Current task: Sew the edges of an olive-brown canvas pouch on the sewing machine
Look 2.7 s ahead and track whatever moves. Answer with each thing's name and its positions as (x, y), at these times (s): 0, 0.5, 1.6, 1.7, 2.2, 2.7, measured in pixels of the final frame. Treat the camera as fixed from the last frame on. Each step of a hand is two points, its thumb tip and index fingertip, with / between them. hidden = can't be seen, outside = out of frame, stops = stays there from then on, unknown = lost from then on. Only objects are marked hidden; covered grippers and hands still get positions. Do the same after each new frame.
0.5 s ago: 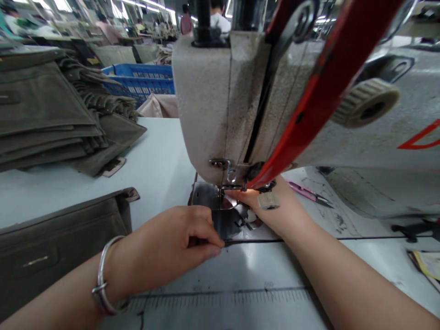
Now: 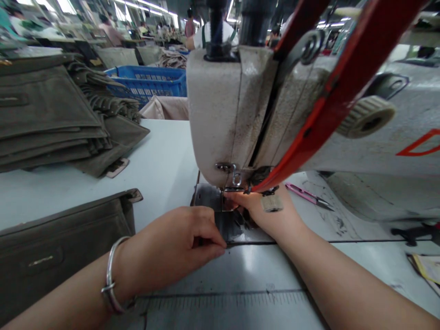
pink thread snips: (309, 197) (309, 197) (300, 196) (291, 195) hidden hidden
left hand: (221, 246)/(228, 256) (217, 202)/(220, 196) (214, 210)/(219, 201) (216, 210)/(220, 202) (217, 208)/(222, 194) (215, 209)/(223, 196)
right hand: (227, 190)/(233, 198) (234, 191)/(231, 194) (300, 197)/(298, 198) (292, 194)/(289, 193) (252, 196)/(249, 208) (248, 196)/(254, 212)

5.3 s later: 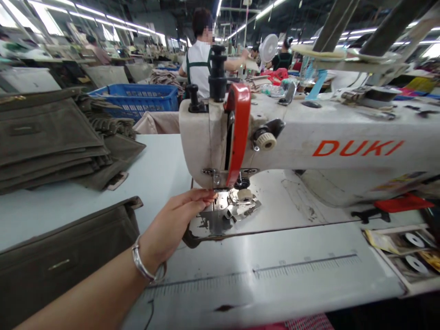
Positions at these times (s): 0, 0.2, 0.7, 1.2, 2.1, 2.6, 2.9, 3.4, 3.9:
pink thread snips: hidden hidden (250, 226) (247, 210) (240, 213) (239, 212) hidden hidden hidden

